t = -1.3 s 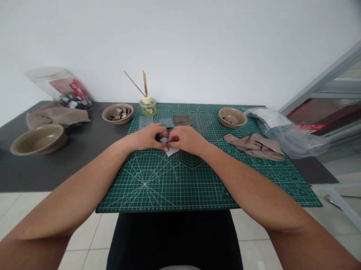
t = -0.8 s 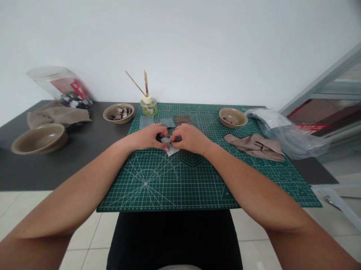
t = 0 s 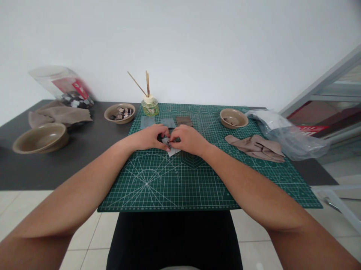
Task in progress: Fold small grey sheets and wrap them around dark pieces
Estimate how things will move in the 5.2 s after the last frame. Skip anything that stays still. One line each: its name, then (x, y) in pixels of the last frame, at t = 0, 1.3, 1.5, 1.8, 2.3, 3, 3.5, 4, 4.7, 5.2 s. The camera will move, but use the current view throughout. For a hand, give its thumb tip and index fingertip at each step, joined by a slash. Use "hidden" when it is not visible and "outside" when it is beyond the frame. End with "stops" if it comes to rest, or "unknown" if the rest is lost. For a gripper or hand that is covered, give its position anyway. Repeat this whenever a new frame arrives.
small blue-grey sheet: (173, 151) (175, 151) (175, 149) (197, 151) (186, 149) (190, 113) (195, 117) (200, 115) stops
small dark piece: (165, 140) (165, 140) (165, 139) (165, 138) (165, 139) (159, 122) stops
left hand: (170, 151)/(166, 141) (171, 151)/(166, 141) (171, 149)/(164, 140) (169, 143)/(165, 139) (166, 143)/(164, 139) (161, 128)/(158, 122) stops
right hand: (170, 144)/(171, 145) (170, 146)/(170, 146) (169, 144)/(169, 142) (167, 144)/(170, 136) (168, 148)/(166, 134) (188, 118)/(184, 117) (192, 124)/(193, 123) (179, 128)/(177, 123) (177, 129)/(176, 124) (189, 118)/(182, 116)

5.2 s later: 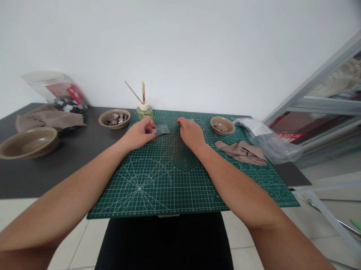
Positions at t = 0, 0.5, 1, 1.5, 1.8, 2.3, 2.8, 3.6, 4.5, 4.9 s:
brown and grey sheet: (179, 123) (169, 130) (169, 132) (165, 132) (164, 132) (161, 133) (162, 132) (161, 132) (167, 129) (163, 132)
left hand: (156, 136)/(154, 130) (163, 137)/(161, 130) (163, 137)/(159, 129) (165, 136)/(160, 131) (163, 135)/(159, 132) (160, 137)/(158, 134) (163, 134)/(156, 132) stops
right hand: (183, 125)/(176, 123) (173, 130)/(168, 126) (165, 134)/(161, 132) (166, 134)/(156, 128) (166, 135)/(155, 128) (164, 136)/(155, 129) (167, 134)/(156, 126) (166, 136)/(154, 127) (166, 134)/(154, 125) (166, 135)/(156, 124)

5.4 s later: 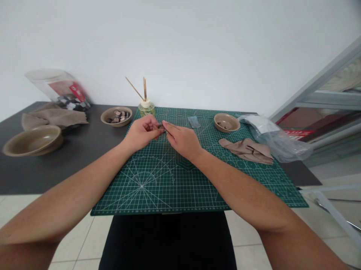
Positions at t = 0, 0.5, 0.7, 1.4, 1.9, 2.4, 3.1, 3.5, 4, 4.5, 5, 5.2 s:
brown and grey sheet: (166, 129) (165, 129) (165, 129) (165, 129) (165, 129) (165, 128) (165, 128) (168, 128) (173, 127) stops
left hand: (164, 132)/(157, 130) (164, 131)/(157, 129) (164, 130)/(157, 127) (165, 130)/(158, 128) (166, 129)/(157, 127) (167, 130)/(158, 129) (164, 127)/(156, 126) (164, 128)/(160, 122) (167, 134)/(161, 128) stops
right hand: (168, 132)/(160, 122) (168, 132)/(160, 121) (168, 132)/(161, 121) (168, 133)/(160, 121) (168, 132)/(160, 122) (168, 132)/(160, 122) (169, 132)/(162, 123) (170, 129)/(162, 123) (170, 128)/(163, 123) (165, 133)/(164, 130) stops

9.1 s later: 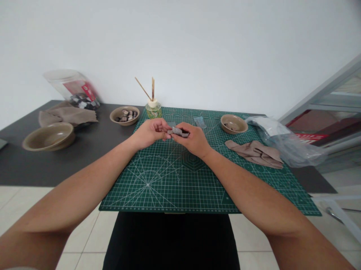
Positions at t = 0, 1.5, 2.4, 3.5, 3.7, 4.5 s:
right hand: (171, 135)/(174, 135) (173, 131)/(176, 132) (171, 134)/(174, 132) (172, 135)/(174, 133) (172, 135)/(174, 133) (176, 130)/(178, 129)

